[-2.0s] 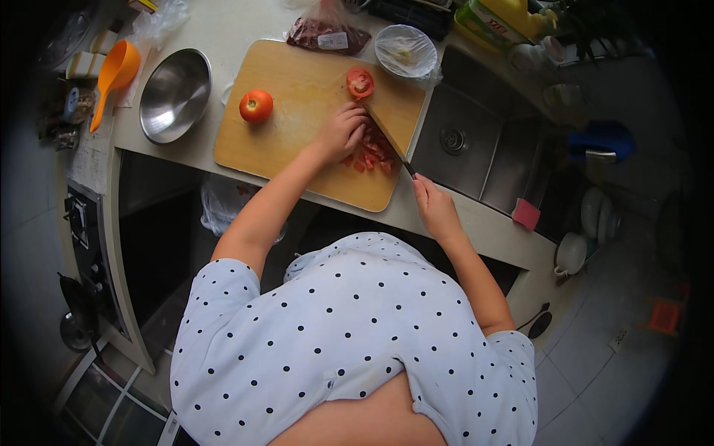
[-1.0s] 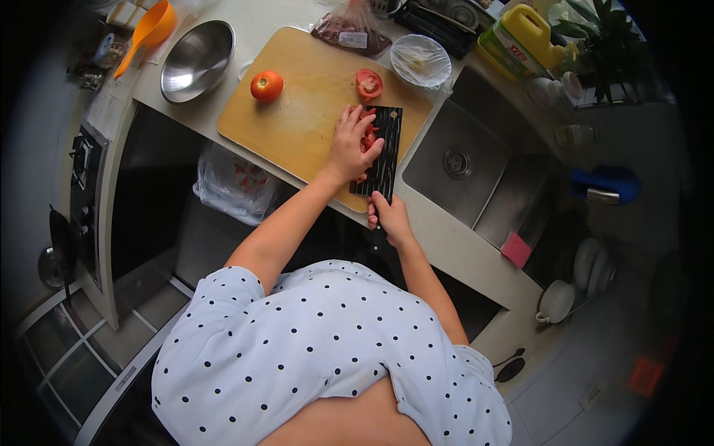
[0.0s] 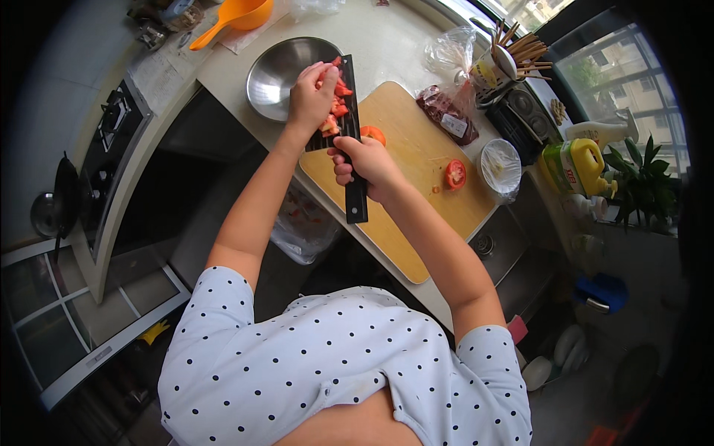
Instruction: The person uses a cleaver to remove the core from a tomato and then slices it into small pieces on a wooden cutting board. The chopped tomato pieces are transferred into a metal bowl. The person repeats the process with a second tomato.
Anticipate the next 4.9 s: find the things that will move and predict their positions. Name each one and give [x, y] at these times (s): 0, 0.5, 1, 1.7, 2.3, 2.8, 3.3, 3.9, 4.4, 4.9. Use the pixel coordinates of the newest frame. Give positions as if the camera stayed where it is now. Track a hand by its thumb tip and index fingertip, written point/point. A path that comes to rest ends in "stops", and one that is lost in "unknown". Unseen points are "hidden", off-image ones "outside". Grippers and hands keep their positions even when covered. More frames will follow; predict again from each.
black cleaver: [344, 111] [326, 85] [350, 93] [486, 241] [460, 242] [459, 232] [451, 208] [447, 193] [445, 200] [445, 203]
pile of chopped tomato pieces: [336, 100] [300, 78] [297, 83] stops
cut tomato half: [455, 174] hidden hidden [453, 177] [439, 211] [437, 210] [439, 218] stops
left hand: [332, 68]/[328, 66] [313, 84]/[320, 76] [286, 70]/[291, 61] [447, 187]/[461, 161] [434, 224]/[427, 206] [431, 217]/[435, 199] [436, 219]/[440, 216] [435, 218]/[440, 215] [432, 220]/[435, 216] [430, 220]/[433, 216]
right hand: [335, 141]/[337, 151] [319, 95]/[319, 105] [366, 110]/[366, 125] [481, 283]/[482, 283] [450, 287]/[452, 276] [451, 274]/[455, 262] [462, 246]/[451, 253] [458, 232]/[449, 243] [456, 241]/[449, 255] [456, 244]/[448, 260]

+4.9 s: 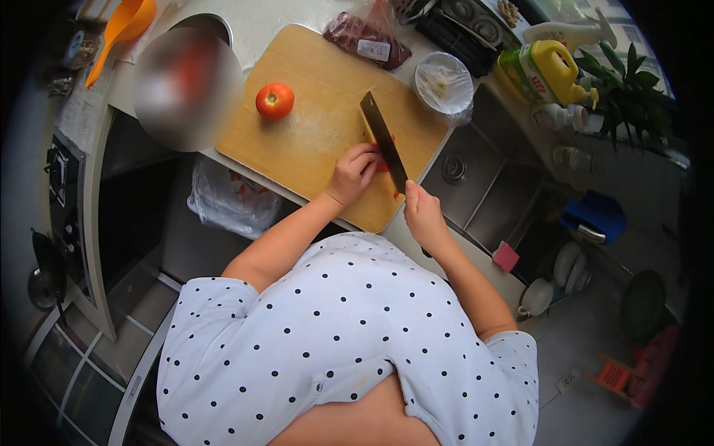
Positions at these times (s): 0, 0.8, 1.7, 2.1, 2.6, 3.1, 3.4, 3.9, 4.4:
black cleaver: [384, 140] [372, 113] [408, 117] [444, 148] [433, 161] [406, 163] [418, 155] [396, 149] [384, 124]
cut tomato half: [380, 161] [379, 162] [384, 158] [376, 152] [385, 151] [383, 151] [384, 150] [379, 154] [375, 143]
left hand: [374, 161]/[376, 157] [371, 160]/[371, 156] [369, 162]/[388, 151] [388, 182]/[404, 175] [380, 158]/[401, 138] [377, 165]/[386, 135] [379, 166]/[382, 142] [376, 164]/[379, 142] [374, 153]/[379, 132]
right hand: [407, 185]/[404, 202] [395, 154]/[390, 174] [432, 162]/[411, 181] [459, 194]/[435, 209] [422, 215]/[421, 203] [407, 215]/[414, 194] [417, 205]/[416, 197] [413, 189]/[407, 202] [398, 172]/[393, 173]

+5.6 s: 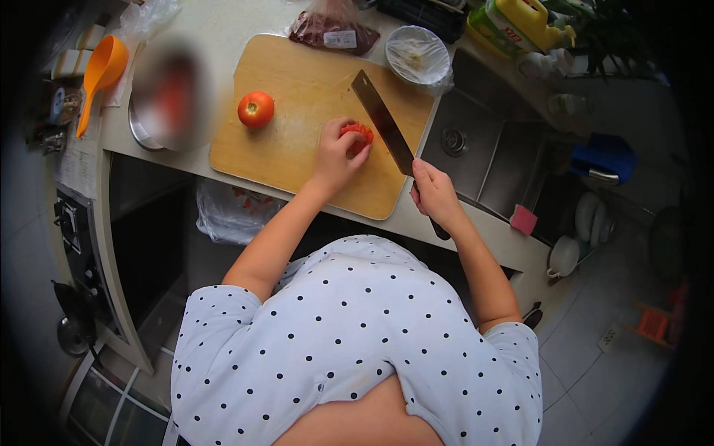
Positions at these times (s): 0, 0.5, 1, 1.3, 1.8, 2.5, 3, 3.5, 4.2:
black cleaver: [384, 123] [358, 136] [366, 130] [374, 121] [346, 92] [352, 140] [343, 100] [327, 125] [319, 126]
left hand: [366, 147]/[361, 134] [355, 148]/[354, 143] [336, 122]/[332, 116] [359, 137]/[360, 129] [360, 137]/[358, 134] [343, 154]/[340, 145] [340, 157]/[338, 149] [342, 162]/[342, 153] [339, 165]/[339, 158]
right hand: [413, 161]/[406, 182] [391, 170]/[391, 184] [397, 168]/[397, 190] [401, 158]/[399, 183] [372, 126]/[370, 144] [385, 172]/[389, 194] [375, 135]/[374, 161] [357, 162]/[363, 173] [351, 161]/[354, 172]

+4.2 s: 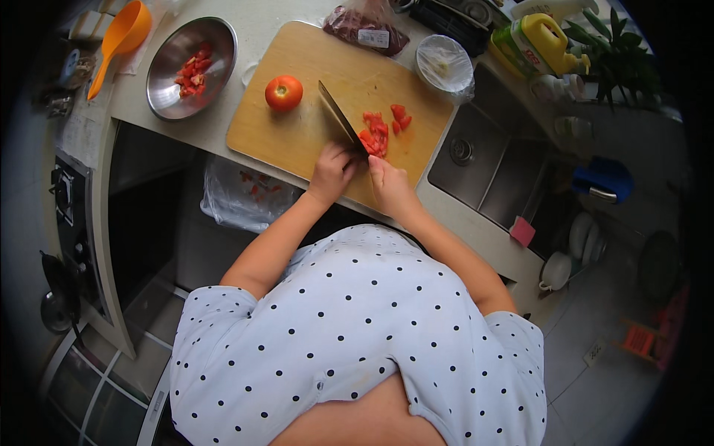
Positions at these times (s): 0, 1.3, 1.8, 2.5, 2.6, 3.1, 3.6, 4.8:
black cleaver: [343, 119] [410, 146] [382, 114] [216, 45] [218, 42] [220, 38] [289, 45] [427, 118]
cut tomato half: [376, 134] [399, 130] [375, 110] [197, 79] [197, 79] hidden hidden hidden
whole tomato: [283, 93] [283, 93] [283, 93] [283, 93] [283, 93] [283, 93] [283, 93] [370, 141]
left hand: [356, 160]/[357, 153] [405, 133]/[401, 115] [386, 104]/[371, 83] [181, 61]/[184, 57] [190, 67]/[193, 61] [208, 82]/[215, 56] [245, 73]/[242, 59] [388, 158]/[364, 122]
right hand: [371, 157]/[371, 168] [404, 181]/[402, 194] [375, 164]/[372, 174] [226, 65]/[233, 71] [230, 66]/[234, 71] [232, 60]/[235, 67] [312, 74]/[324, 80] [419, 171]/[419, 172]

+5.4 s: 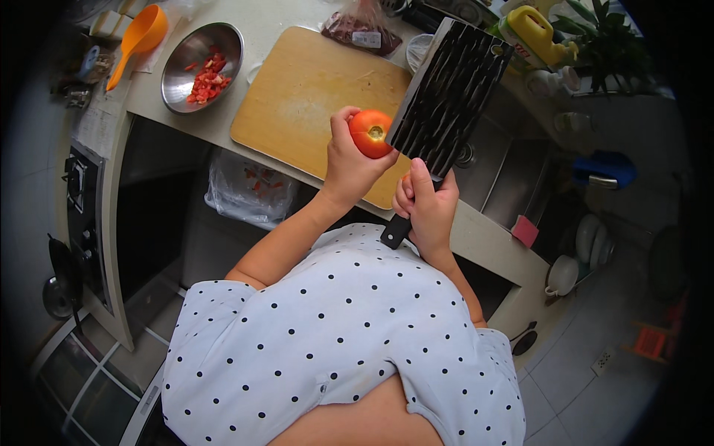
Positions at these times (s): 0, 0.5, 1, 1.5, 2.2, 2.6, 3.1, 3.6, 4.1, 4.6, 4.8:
black cleaver: [448, 98] [471, 106] [485, 104] [485, 113] [498, 121] [504, 125] [516, 133] [517, 134] [514, 135] [489, 122] [491, 120]
whole tomato: [371, 133] [385, 141] [387, 132] [387, 143] [399, 149] [408, 154] [412, 148] [420, 154] [417, 150] stops
left hand: [398, 148]/[359, 111] [411, 149]/[364, 112] [415, 140]/[364, 103] [420, 144]/[361, 111] [432, 151]/[370, 114] [438, 157]/[381, 117] [433, 153]/[383, 110] [440, 159]/[393, 115] [440, 155]/[390, 111] [428, 152]/[398, 104] [431, 157]/[399, 107]
right hand: [418, 159]/[416, 161] [428, 160]/[424, 162] [436, 163]/[434, 166] [436, 169]/[433, 167] [443, 179]/[441, 175] [452, 179]/[446, 180] [456, 186]/[453, 184] [464, 181]/[459, 186] [461, 183]/[454, 190] [466, 165]/[463, 180] [464, 164]/[461, 177]

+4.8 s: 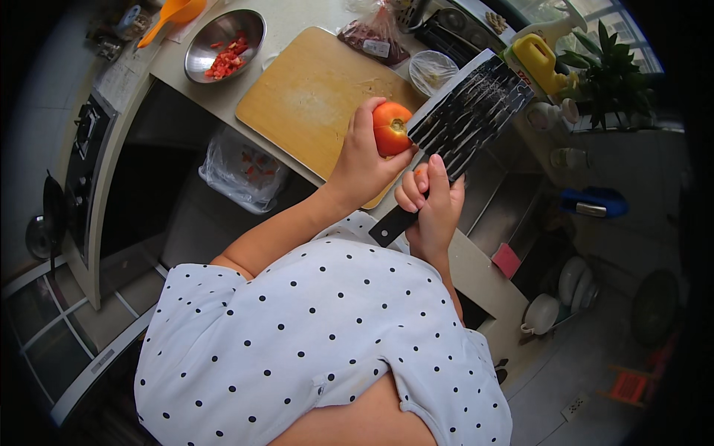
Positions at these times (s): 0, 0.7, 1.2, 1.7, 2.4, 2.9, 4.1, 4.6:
black cleaver: [469, 116] [481, 120] [488, 111] [465, 94] [371, 120] [432, 83] [419, 128] [426, 141]
whole tomato: [392, 128] [389, 126] [397, 129] [380, 126] [347, 132] [350, 127] [332, 74] [345, 75]
left hand: [410, 151]/[385, 100] [415, 145]/[373, 106] [426, 153]/[388, 107] [402, 151]/[379, 100] [345, 124]/[347, 114] [373, 149]/[347, 105] [317, 69]/[333, 47] [336, 67]/[352, 50]
right hand: [438, 156]/[434, 168] [436, 157]/[428, 163] [446, 158]/[436, 172] [435, 152]/[430, 160] [390, 171]/[395, 146] [412, 143]/[412, 141] [464, 201]/[463, 208] [472, 203]/[474, 214]

